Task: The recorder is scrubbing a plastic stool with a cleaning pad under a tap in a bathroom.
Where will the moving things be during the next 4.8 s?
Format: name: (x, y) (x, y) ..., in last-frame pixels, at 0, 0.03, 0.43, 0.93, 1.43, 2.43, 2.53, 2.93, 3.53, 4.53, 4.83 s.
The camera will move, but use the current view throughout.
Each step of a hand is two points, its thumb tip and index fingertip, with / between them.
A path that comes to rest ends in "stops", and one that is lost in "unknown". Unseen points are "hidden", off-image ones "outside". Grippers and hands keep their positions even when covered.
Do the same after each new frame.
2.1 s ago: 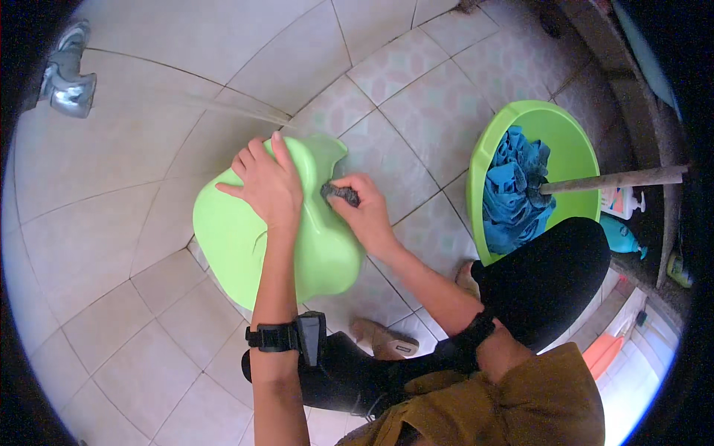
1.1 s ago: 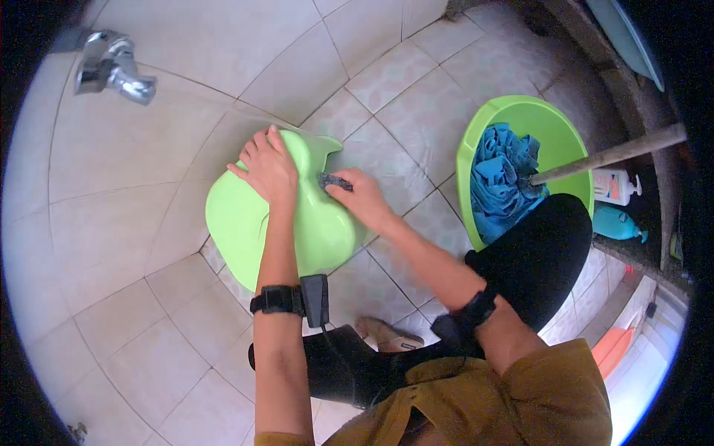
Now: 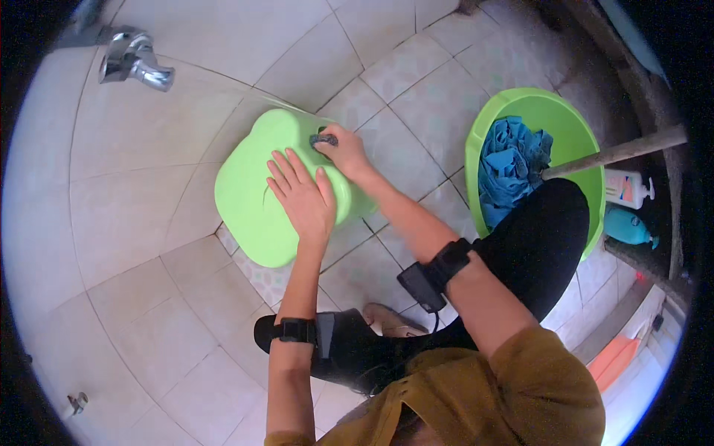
green plastic stool: (288, 187) (285, 189) (296, 183) hidden hidden (302, 204) (299, 208) (301, 204) (298, 200) (312, 195) (305, 206)
dark gray scouring pad: (324, 139) (321, 140) (326, 114) (272, 125) (284, 120) (352, 146) (354, 163) (308, 154) (346, 166) (354, 170) (316, 139)
left hand: (316, 169)/(285, 149) (316, 169)/(285, 149) (324, 157)/(300, 137) unknown
right hand: (315, 152)/(319, 142) (314, 144)/(320, 134) (323, 118)/(324, 109) (275, 130)/(274, 120) (287, 131)/(290, 117) (344, 149)/(347, 138) (346, 164)/(347, 157) (300, 166)/(302, 151) (339, 168)/(341, 164) (349, 173)/(350, 160) (313, 138)/(315, 129)

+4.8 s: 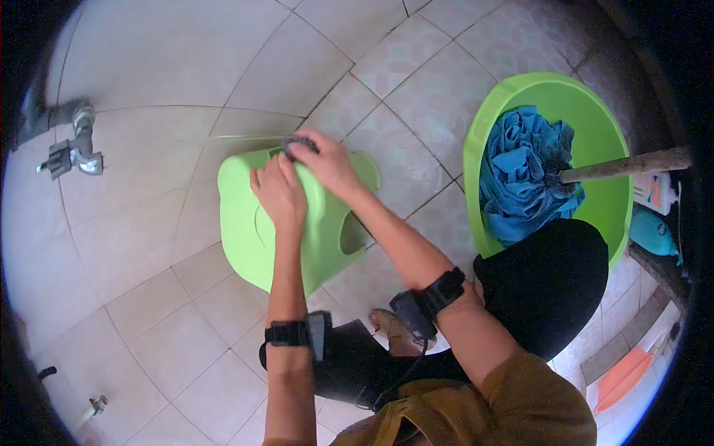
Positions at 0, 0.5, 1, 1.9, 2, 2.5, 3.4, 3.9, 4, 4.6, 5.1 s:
green plastic stool: (295, 219) (297, 212) (294, 204) (289, 209) (292, 205) (285, 202) (288, 205) (287, 209) (285, 209) (295, 201) (297, 202)
dark gray scouring pad: (299, 146) (346, 131) (355, 131) (295, 148) (331, 144) (350, 140) (354, 143) (367, 146) (384, 171) (378, 158) (370, 154)
left hand: (284, 159)/(284, 159) (283, 143)/(290, 146) (279, 141)/(284, 140) (279, 156)/(285, 159) (284, 155)/(291, 158) (286, 151)/(292, 156) (286, 151)/(292, 153) (285, 150)/(291, 154) (285, 151)/(290, 154) (275, 138)/(279, 141) (272, 144)/(279, 152)
right hand: (295, 147)/(299, 135) (338, 131)/(339, 131) (341, 133)/(343, 135) (294, 148)/(296, 146) (327, 149)/(331, 141) (353, 144)/(347, 136) (356, 145)/(352, 139) (370, 153)/(367, 139) (384, 176)/(383, 163) (378, 162)/(377, 152) (366, 157)/(365, 147)

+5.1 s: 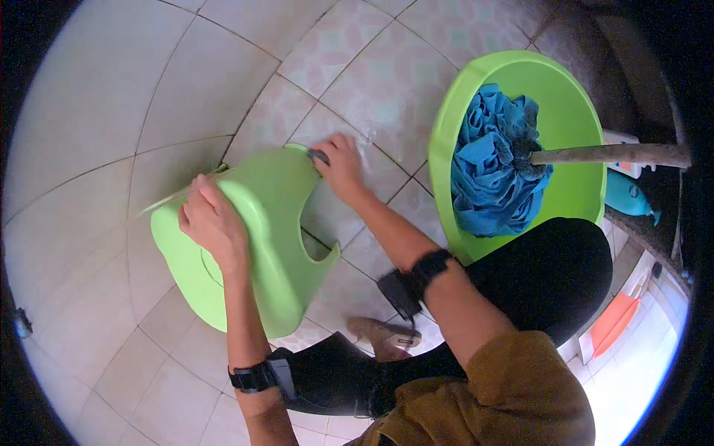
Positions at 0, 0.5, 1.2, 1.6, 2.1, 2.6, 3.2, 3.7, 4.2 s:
dark gray scouring pad: (318, 156) (284, 166) (280, 137) (252, 149) (240, 156) (310, 182) (289, 177) (300, 193) (245, 171)
left hand: (201, 178)/(213, 183) (207, 171)/(212, 170) (205, 170)/(213, 170) (204, 168)/(200, 152) (206, 168)/(206, 155) (206, 170)/(211, 161) (200, 173)/(209, 164) (199, 164)/(209, 175) (205, 193)/(175, 174)
right hand: (313, 160)/(311, 149) (288, 179)/(288, 160) (274, 140)/(273, 133) (250, 146)/(246, 145) (246, 161)/(237, 144) (302, 184)/(315, 176) (287, 180)/(297, 174) (283, 193)/(305, 175) (237, 172)/(239, 160)

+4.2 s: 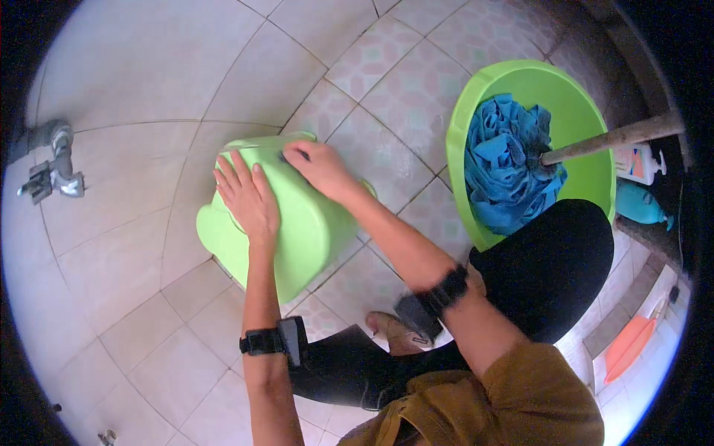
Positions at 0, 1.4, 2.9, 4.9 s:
green plastic stool: (281, 216) hidden (281, 200) (272, 213)
dark gray scouring pad: (293, 155) (300, 155) (298, 135) (323, 173)
right hand: (287, 154)/(289, 147) (294, 160)/(298, 149) (295, 140)/(297, 136) (317, 179)/(315, 167)

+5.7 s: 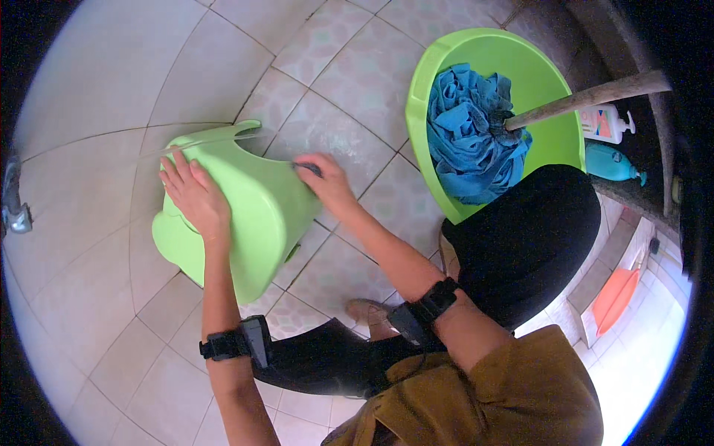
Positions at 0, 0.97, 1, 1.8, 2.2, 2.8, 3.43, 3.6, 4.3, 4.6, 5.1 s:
green plastic stool: (234, 212) (248, 198) (245, 199) (245, 205) (243, 215) (239, 222) (236, 220) (235, 220) (231, 217) (233, 215) (236, 213)
dark gray scouring pad: (307, 168) (317, 158) (312, 161) (328, 200) (322, 188) (319, 141) (300, 142) (277, 133) (291, 139) (285, 140) (253, 149)
left hand: (193, 162)/(174, 148) (198, 159)/(180, 140) (199, 158)/(181, 139) (193, 160)/(175, 144) (190, 178)/(169, 165) (225, 192)/(184, 183) unknown
right hand: (300, 170)/(298, 162) (298, 160)/(299, 153) (304, 161)/(306, 155) (318, 187)/(327, 176) (315, 173)/(323, 175) (311, 149)/(322, 136) (297, 142)/(293, 138) (277, 132)/(274, 131) (286, 140)/(286, 140) (287, 143)/(287, 141) (249, 151)/(245, 146)

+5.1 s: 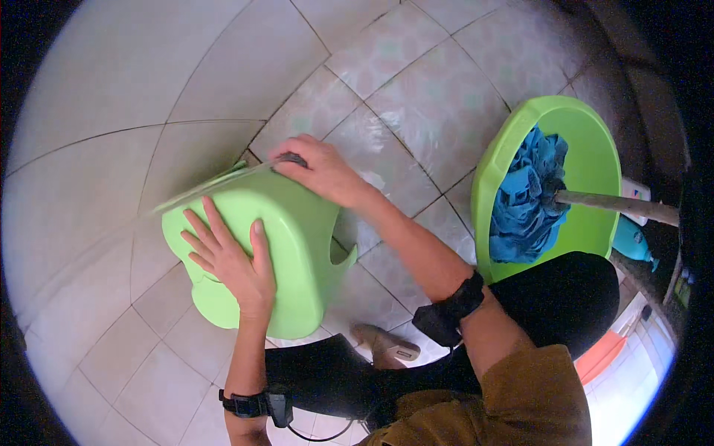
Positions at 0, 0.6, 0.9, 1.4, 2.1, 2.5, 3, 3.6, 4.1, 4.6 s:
dark gray scouring pad: (290, 161) (322, 143) (285, 180) (316, 192) (347, 167) (348, 163) (349, 172) (332, 206) (330, 210) (330, 212)
right hand: (286, 163)/(281, 154) (313, 147)/(314, 143) (297, 180)/(292, 169) (319, 197)/(326, 181) (348, 168)/(349, 163) (348, 169)/(350, 164) (345, 173)/(351, 166) (329, 205)/(328, 202) (328, 213)/(329, 206) (331, 208)/(332, 201)

